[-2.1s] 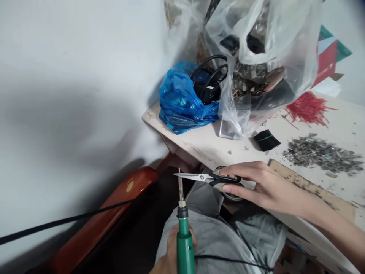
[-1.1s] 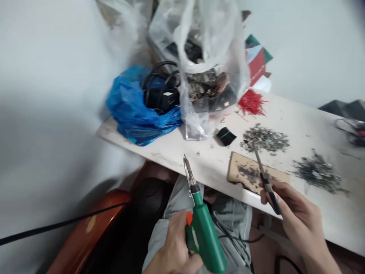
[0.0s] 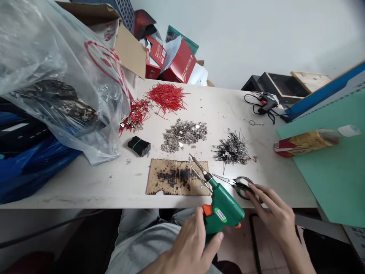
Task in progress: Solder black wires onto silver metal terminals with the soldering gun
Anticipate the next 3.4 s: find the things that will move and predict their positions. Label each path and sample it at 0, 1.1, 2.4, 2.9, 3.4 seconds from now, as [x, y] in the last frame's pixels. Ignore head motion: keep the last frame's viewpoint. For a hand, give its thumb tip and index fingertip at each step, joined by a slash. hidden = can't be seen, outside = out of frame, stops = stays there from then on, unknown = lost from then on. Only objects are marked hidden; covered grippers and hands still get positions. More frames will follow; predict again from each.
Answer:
green soldering gun: [224, 209] [260, 203] [197, 180] [187, 177] [188, 178]
thin silver solder wire: hidden hidden [274, 226] [246, 225] [220, 195]
left hand: [215, 242]/[206, 208] [243, 236]/[240, 207] [193, 218]/[190, 195] [184, 216]/[180, 192] [186, 216]/[183, 193]
right hand: [251, 197]/[249, 189] [247, 228]/[238, 198] [330, 251]/[319, 252] [285, 249]/[282, 246] [254, 248]/[257, 243]

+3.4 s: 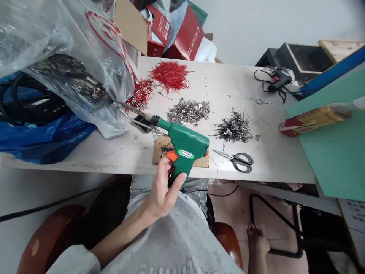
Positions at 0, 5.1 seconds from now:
green soldering gun: [185, 145] [166, 140]
left hand: [183, 175]/[180, 157] [163, 169]/[158, 149]

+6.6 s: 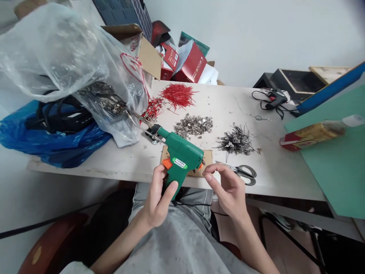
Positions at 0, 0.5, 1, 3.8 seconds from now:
green soldering gun: [181, 155] [180, 156] [172, 155] [173, 150]
thin silver solder wire: [205, 170] [204, 171] [203, 172] [228, 195]
left hand: [174, 182]/[173, 165] [181, 183]/[174, 167] [175, 183]/[167, 168] [173, 174]/[167, 160]
right hand: [208, 177]/[207, 173] [204, 176]/[205, 177] [206, 176]/[206, 177] [271, 207]/[269, 203]

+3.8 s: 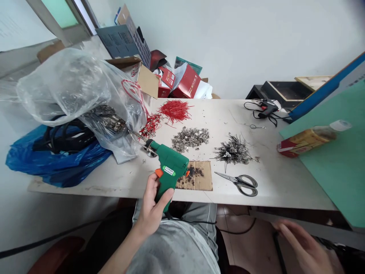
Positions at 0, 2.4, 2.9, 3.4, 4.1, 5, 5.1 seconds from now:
green soldering gun: [170, 164] [153, 157] [152, 156] [203, 169] [233, 171] [235, 170] [236, 169]
thin silver solder wire: [231, 209] hidden [178, 171] [229, 192] [208, 202] [202, 207] [202, 208]
left hand: [170, 188]/[165, 174] [157, 178]/[149, 166] [157, 177]/[150, 165] [199, 196]/[187, 176] [181, 144]/[183, 142] [177, 153]/[180, 150] [178, 154]/[181, 151]

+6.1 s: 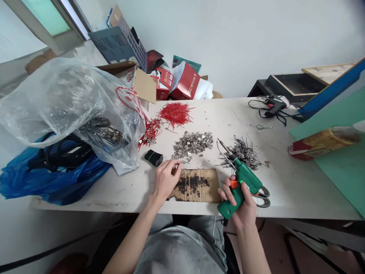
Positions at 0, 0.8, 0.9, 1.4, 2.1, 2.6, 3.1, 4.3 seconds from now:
thin silver solder wire: [214, 227] [215, 228] [215, 227] [214, 231] [200, 233] [196, 232] [190, 230] [189, 222]
small silver metal terminal: [180, 161] [194, 179] [197, 179] [205, 183] stops
left hand: [180, 164]/[182, 165] [192, 182]/[198, 181] [195, 183]/[199, 182] [202, 184]/[204, 185] [182, 163]/[185, 160] [160, 165]/[159, 162] [159, 160]/[160, 163] [160, 161]/[161, 162]

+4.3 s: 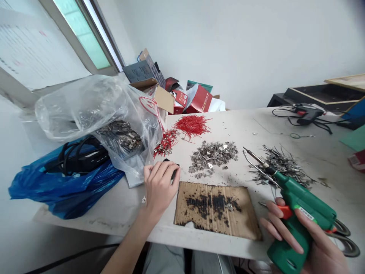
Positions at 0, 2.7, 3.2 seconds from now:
left hand: [178, 168]/[179, 170] [228, 200]/[234, 205] [229, 202]/[240, 203]

